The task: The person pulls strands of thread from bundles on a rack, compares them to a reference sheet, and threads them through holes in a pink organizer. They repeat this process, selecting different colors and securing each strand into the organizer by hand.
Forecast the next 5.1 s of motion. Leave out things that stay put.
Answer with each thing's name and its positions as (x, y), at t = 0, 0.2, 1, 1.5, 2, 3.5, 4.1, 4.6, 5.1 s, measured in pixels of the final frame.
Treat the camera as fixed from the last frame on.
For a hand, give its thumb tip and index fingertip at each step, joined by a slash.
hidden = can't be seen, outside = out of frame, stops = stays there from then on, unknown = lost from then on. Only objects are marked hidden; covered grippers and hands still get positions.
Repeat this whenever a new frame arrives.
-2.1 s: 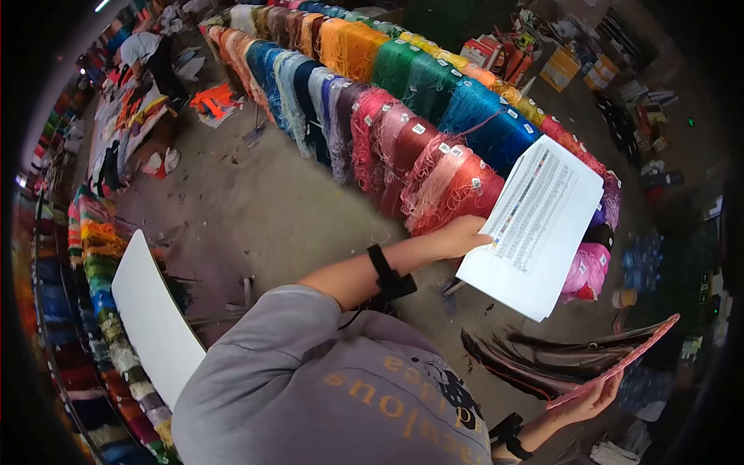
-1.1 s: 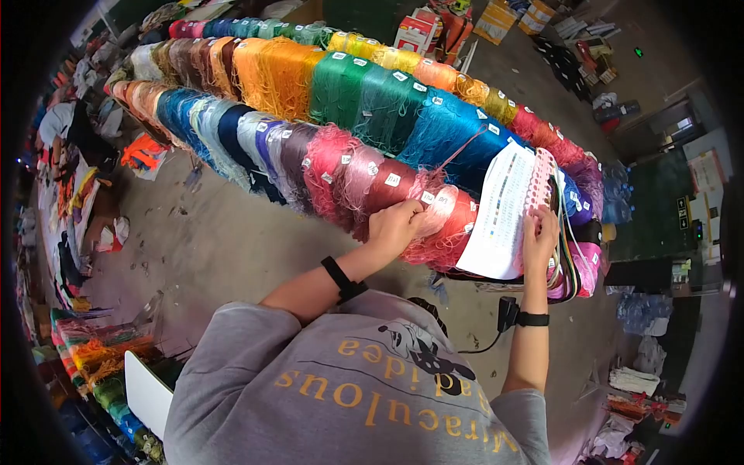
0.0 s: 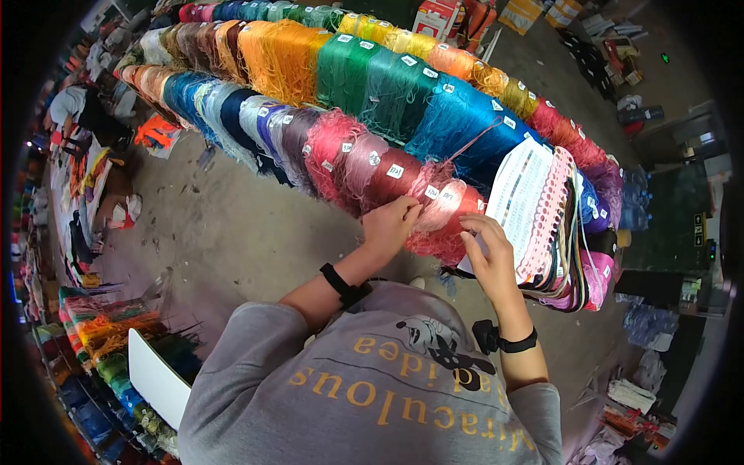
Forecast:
dusty pink thread strand: hidden hidden hidden (418, 237) (518, 292) (542, 153) (542, 148) (540, 136) (539, 148)
left hand: (418, 209)/(414, 202) (410, 209)/(405, 206) (416, 209)/(412, 206) (417, 259)/(416, 255) (389, 227)/(392, 228) (558, 164)/(556, 164) (563, 160)/(562, 160) (577, 124)/(580, 128) (561, 151)/(558, 154)
right hand: (466, 236)/(467, 226) (462, 236)/(463, 226) (450, 234)/(450, 226) (427, 242)/(424, 231) (671, 349)/(662, 350) (571, 161)/(567, 165) (569, 159)/(566, 159) (559, 167)/(561, 168) (567, 164)/(562, 162)

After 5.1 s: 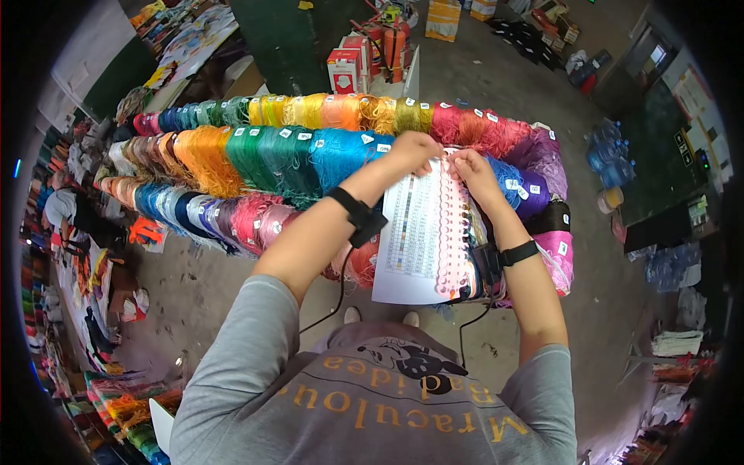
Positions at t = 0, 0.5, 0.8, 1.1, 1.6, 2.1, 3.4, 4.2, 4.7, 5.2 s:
pink thread organizer with strands: (451, 226) (454, 225) (456, 224) (457, 225) (432, 232) (439, 206) stops
dusty pink thread strand: (448, 153) (357, 133) (338, 143) stops
bright pink thread strand: hidden hidden hidden hidden (240, 241) (231, 246) (244, 241) (198, 288) (293, 226) (469, 163)
left hand: (440, 151)/(440, 156) (251, 118)/(260, 119) (186, 180)/(192, 184) (236, 244)/(238, 244) (245, 240)/(243, 242) (231, 243)/(234, 244) (244, 241)/(243, 244) (177, 318)/(179, 322) (277, 234)/(281, 232) (421, 160)/(429, 166)
right hand: (456, 160)/(451, 161) (453, 166)/(451, 164) (450, 167)/(450, 163) (451, 166)/(449, 163) (411, 163)/(410, 161) (249, 245)/(250, 238) (270, 237)/(253, 227) (252, 241)/(233, 228) (326, 226)/(327, 221) (581, 142)/(576, 131)

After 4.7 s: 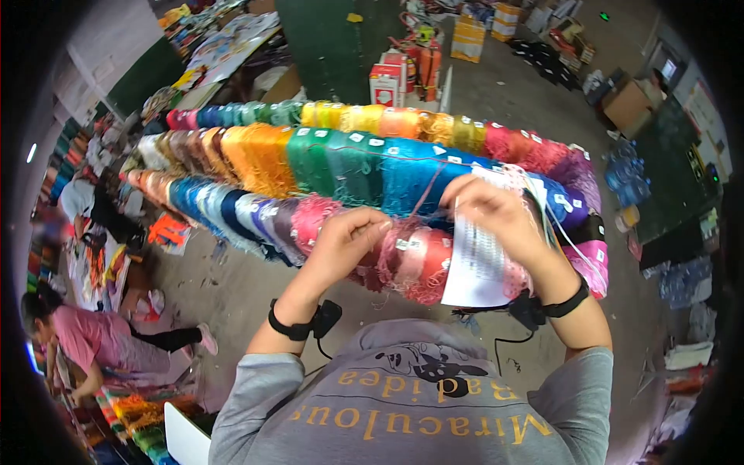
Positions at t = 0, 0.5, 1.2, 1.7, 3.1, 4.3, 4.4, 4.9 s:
white printed reference sheet: (477, 253) (477, 253) (477, 253) (477, 253) (477, 253) (496, 239) (494, 239) (462, 232)
pink thread organizer with strands: (517, 227) (517, 227) (517, 230) (514, 231) (518, 231) (572, 228) (565, 227) (633, 228)
bright pink thread strand: (418, 216) (543, 175) (461, 160) (510, 160) (458, 161) hidden hidden hidden
left hand: (387, 226)/(388, 226) (498, 172)/(500, 178) (514, 175)/(516, 175) (503, 150)/(506, 153) (455, 222)/(451, 216) (455, 223)/(453, 226) (452, 224)/(450, 227) (416, 228)/(417, 229)
right hand: (459, 216)/(457, 212) (628, 161)/(623, 152) (522, 174)/(521, 176) (516, 178)/(517, 182) (512, 254)/(522, 225) (574, 253)/(584, 226) (566, 254)/(574, 225) (627, 257)/(642, 234)

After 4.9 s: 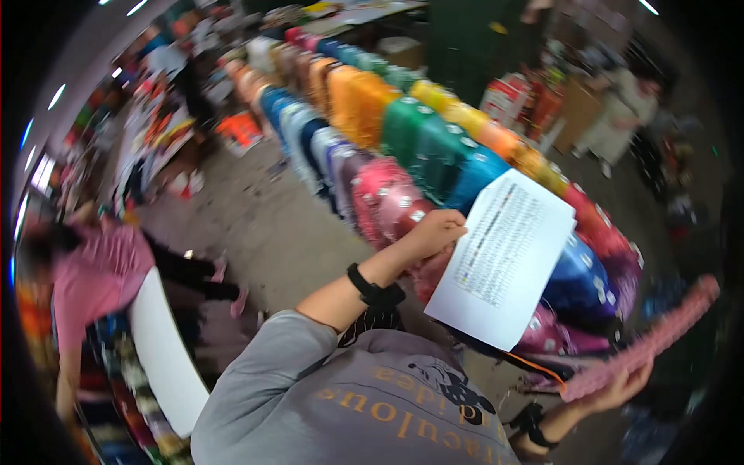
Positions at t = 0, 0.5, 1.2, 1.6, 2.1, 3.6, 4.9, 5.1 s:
white printed reference sheet: (502, 258) (431, 181) (419, 162) stops
pink thread organizer with strands: (645, 344) (489, 167) (457, 160) (459, 162) (459, 162) (459, 162) (449, 167) (450, 172)
pale lavender thread strand: hidden hidden hidden (346, 178) (353, 182) (474, 158) (457, 119) (473, 149)
left hand: (466, 231)/(466, 233) (389, 150)/(392, 147) (332, 153)/(332, 149) (325, 160)/(325, 160) (327, 167)/(326, 168) (445, 134)/(452, 135) (429, 72)/(441, 73) (459, 141)/(465, 144)
right hand: (627, 366)/(650, 354) (469, 170)/(478, 152) (430, 158)/(439, 147) (354, 141)/(356, 135) (333, 149)/(336, 145) (475, 134)/(479, 132) (463, 128)/(467, 132) (467, 131)/(465, 133)

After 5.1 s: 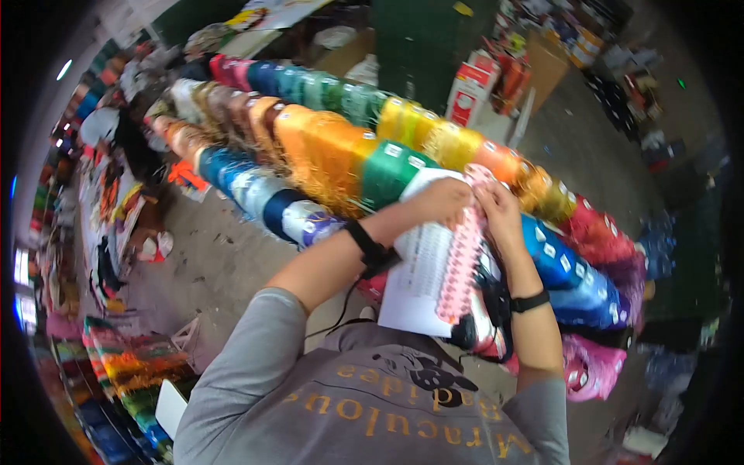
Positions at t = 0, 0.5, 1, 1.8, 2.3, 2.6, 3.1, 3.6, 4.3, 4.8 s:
pink thread organizer with strands: (464, 246) (469, 249) (506, 241) (441, 218) (429, 220) (434, 224) (434, 228) (444, 235) (458, 246) (458, 246)
pale lavender thread strand: (474, 188) (364, 138) (352, 174) stops
white thread strand: hidden hidden hidden hidden hidden (190, 100) (185, 104) (143, 90) (264, 85) (486, 245)
left hand: (470, 206)/(476, 205) (253, 105)/(257, 105) (181, 102)/(183, 97) (186, 105)/(184, 110) (190, 91)/(190, 92) (187, 92)/(187, 95) (179, 94)/(179, 96) (153, 66)/(160, 66) (244, 87)/(256, 95) (431, 206)/(439, 205)
right hand: (478, 192)/(475, 193) (475, 191)/(475, 191) (480, 186)/(483, 189) (352, 130)/(366, 132) (321, 132)/(333, 128) (320, 140)/(333, 137) (310, 137)/(323, 128) (168, 77)/(174, 58) (442, 88)/(408, 96) (660, 347)/(669, 334)

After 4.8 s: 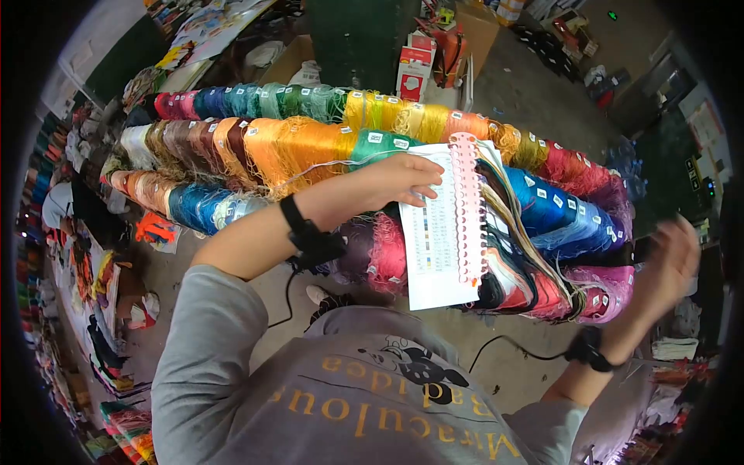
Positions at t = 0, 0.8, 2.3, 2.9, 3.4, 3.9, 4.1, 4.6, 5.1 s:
white printed reference sheet: (436, 230) (436, 230) (436, 230) (436, 230) (426, 221) (239, 183) (215, 186) (127, 192) (127, 192)
pink thread organizer with strands: (467, 209) (471, 213) (470, 214) (467, 212) (611, 225) (471, 175) (277, 165) (250, 170) (174, 170)
white thread strand: (511, 192) (463, 148) (417, 128) (349, 140) (529, 136) hidden hidden hidden hidden
left hand: (439, 176)/(441, 175) (461, 158)/(459, 155) (373, 96)/(383, 102) (388, 204)/(386, 211) (374, 200)/(377, 201) (248, 167)/(255, 168) (240, 163)/(245, 164) (158, 212)/(158, 204) (146, 206)/(146, 202)
right hand: (674, 232)/(676, 220) (471, 154)/(469, 158) (473, 156)/(466, 159) (462, 243)/(479, 206) (608, 242)/(616, 225) (472, 183)/(499, 152) (295, 179)/(300, 156) (267, 192)/(272, 175) (156, 202)/(156, 195)

